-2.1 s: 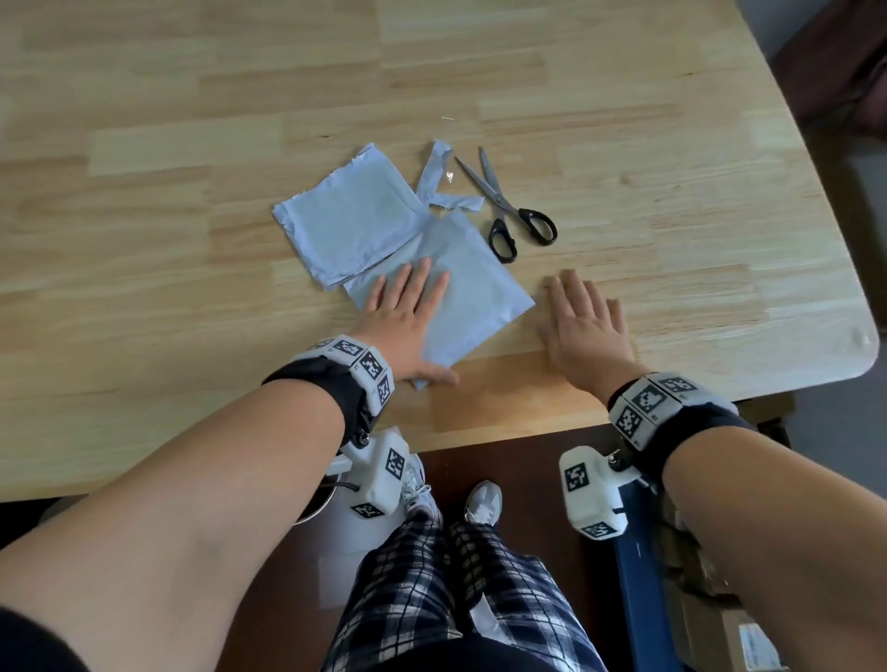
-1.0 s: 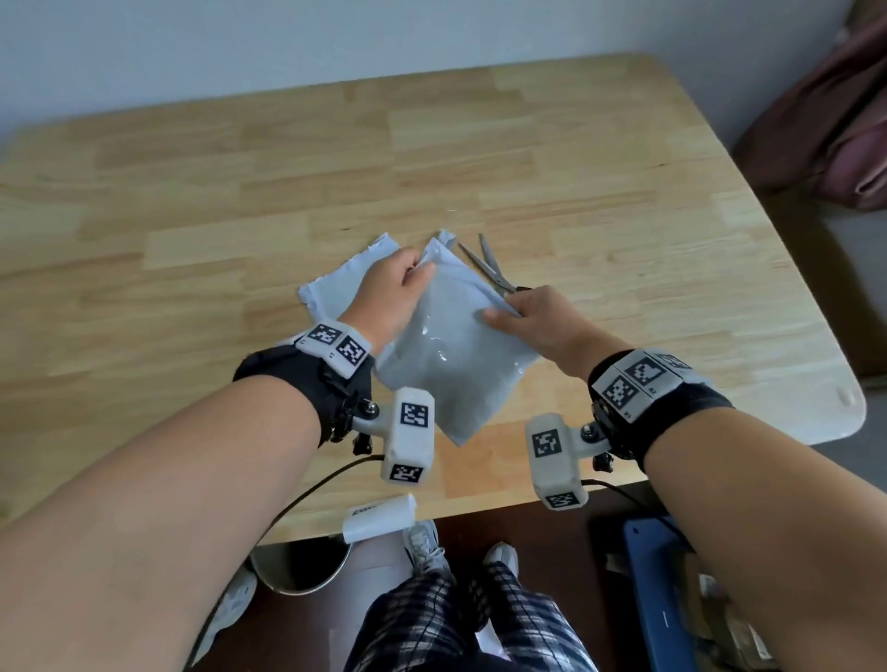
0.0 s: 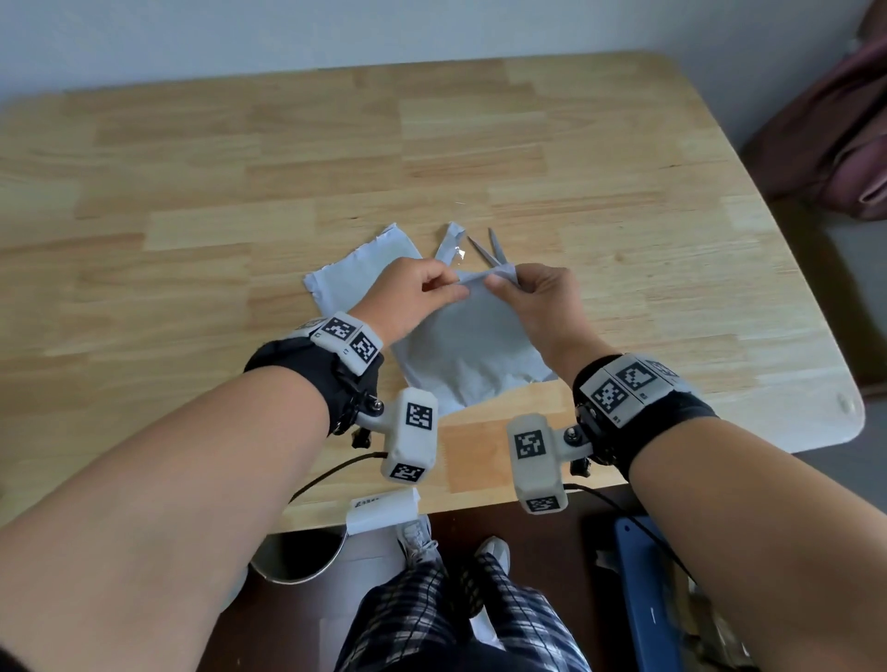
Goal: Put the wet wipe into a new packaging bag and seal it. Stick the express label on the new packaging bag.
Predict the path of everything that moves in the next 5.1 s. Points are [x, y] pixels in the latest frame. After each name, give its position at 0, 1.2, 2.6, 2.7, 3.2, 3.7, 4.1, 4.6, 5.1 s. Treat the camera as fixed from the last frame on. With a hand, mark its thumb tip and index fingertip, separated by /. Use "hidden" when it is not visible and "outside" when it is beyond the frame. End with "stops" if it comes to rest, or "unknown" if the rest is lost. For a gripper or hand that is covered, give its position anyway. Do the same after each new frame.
smooth grey mailer bag: [471, 342] [458, 359] [456, 338] stops
white express label: [383, 510] [383, 510] [383, 510] [383, 510] [375, 522] [386, 525] [391, 522] [379, 561] [385, 547]
left hand: [468, 291]/[453, 302] [460, 380]/[462, 330] [358, 436]/[365, 430] [349, 460]/[356, 455] [348, 507]/[350, 510] [366, 523]/[371, 507] [367, 524]/[378, 514] [386, 536]/[388, 516] [404, 516]/[399, 512]
right hand: [484, 279]/[515, 312] [487, 337]/[486, 296] [417, 473]/[435, 483] [409, 496]/[426, 502] [396, 510]/[406, 519] [402, 545]/[407, 543] [399, 513]/[416, 516] [395, 566]/[396, 578] [380, 536]/[394, 544]

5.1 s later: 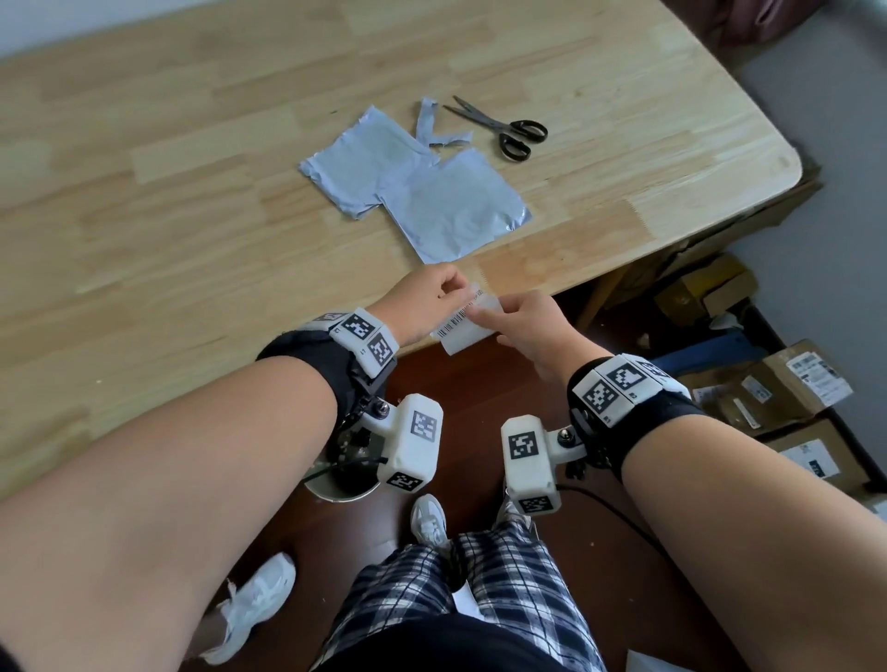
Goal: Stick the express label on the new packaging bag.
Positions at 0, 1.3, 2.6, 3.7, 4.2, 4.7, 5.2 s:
white express label: [466, 324] [469, 205] [444, 166] [454, 182] [454, 187] [454, 190] [457, 197]
left hand: [475, 290]/[468, 296] [439, 209]/[431, 203] [425, 165]/[435, 157] [433, 178]/[442, 174] [433, 181]/[440, 177] [433, 181]/[446, 165] [477, 227]/[458, 170]
right hand: [461, 306]/[471, 324] [499, 217]/[505, 202] [466, 190]/[463, 196] [475, 191]/[461, 184] [479, 198]/[459, 185] [475, 201]/[454, 185] [468, 212]/[457, 185]

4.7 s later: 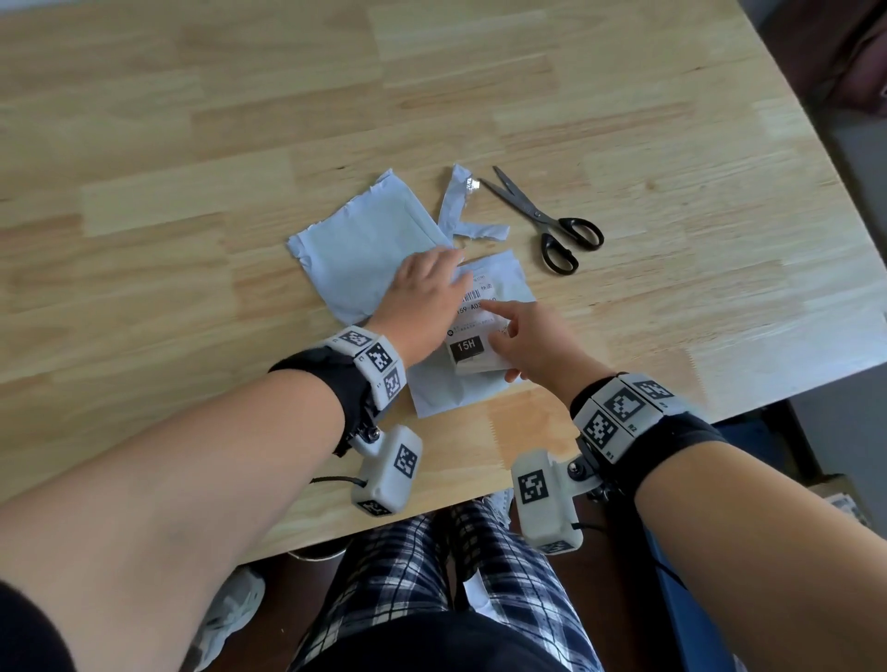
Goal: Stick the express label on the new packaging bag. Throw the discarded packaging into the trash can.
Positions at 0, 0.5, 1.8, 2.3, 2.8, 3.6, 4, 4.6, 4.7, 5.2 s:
smooth grey mailer bag: [457, 380] [457, 380] [457, 380] [457, 380] [457, 380] [396, 227] [281, 159] [287, 165] stops
white express label: [474, 327] [476, 340] [476, 340] [476, 340] [476, 340] [397, 226] [289, 158] stops
torn grey packaging bag: [369, 242] [369, 242] [369, 242] [369, 242] [369, 242] [369, 242] [369, 242] [377, 253] [377, 262] [486, 213]
left hand: [451, 297]/[471, 272] [496, 374]/[485, 278] [485, 386]/[456, 294] [484, 396]/[447, 299] [468, 386]/[421, 301] [379, 219]/[347, 206] [262, 144]/[239, 139] [361, 292]/[367, 230] [365, 295]/[368, 227] [391, 223]/[392, 193]
right hand: [499, 333]/[476, 300] [488, 349]/[481, 303] [480, 378]/[484, 296] [476, 375]/[480, 301] [493, 392]/[498, 298] [466, 207]/[475, 190] [448, 205]/[460, 193] [403, 263]/[418, 227] [416, 262]/[407, 255] [518, 221]/[513, 214]

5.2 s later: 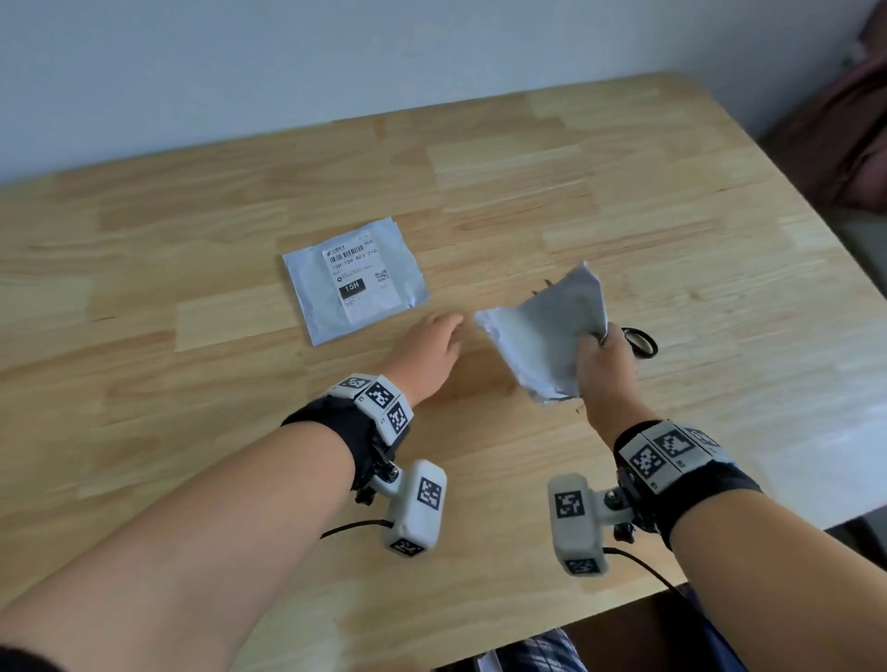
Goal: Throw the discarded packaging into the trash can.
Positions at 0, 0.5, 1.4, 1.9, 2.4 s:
torn grey packaging bag: [552, 333] [602, 317] [515, 367] outside outside
left hand: [462, 341]/[460, 311] [478, 351]/[500, 339] [502, 371]/[487, 361] [511, 636]/[492, 604] outside
right hand: [581, 339]/[574, 330] [590, 330]/[614, 317] [527, 361]/[496, 364] [563, 637]/[562, 616] outside

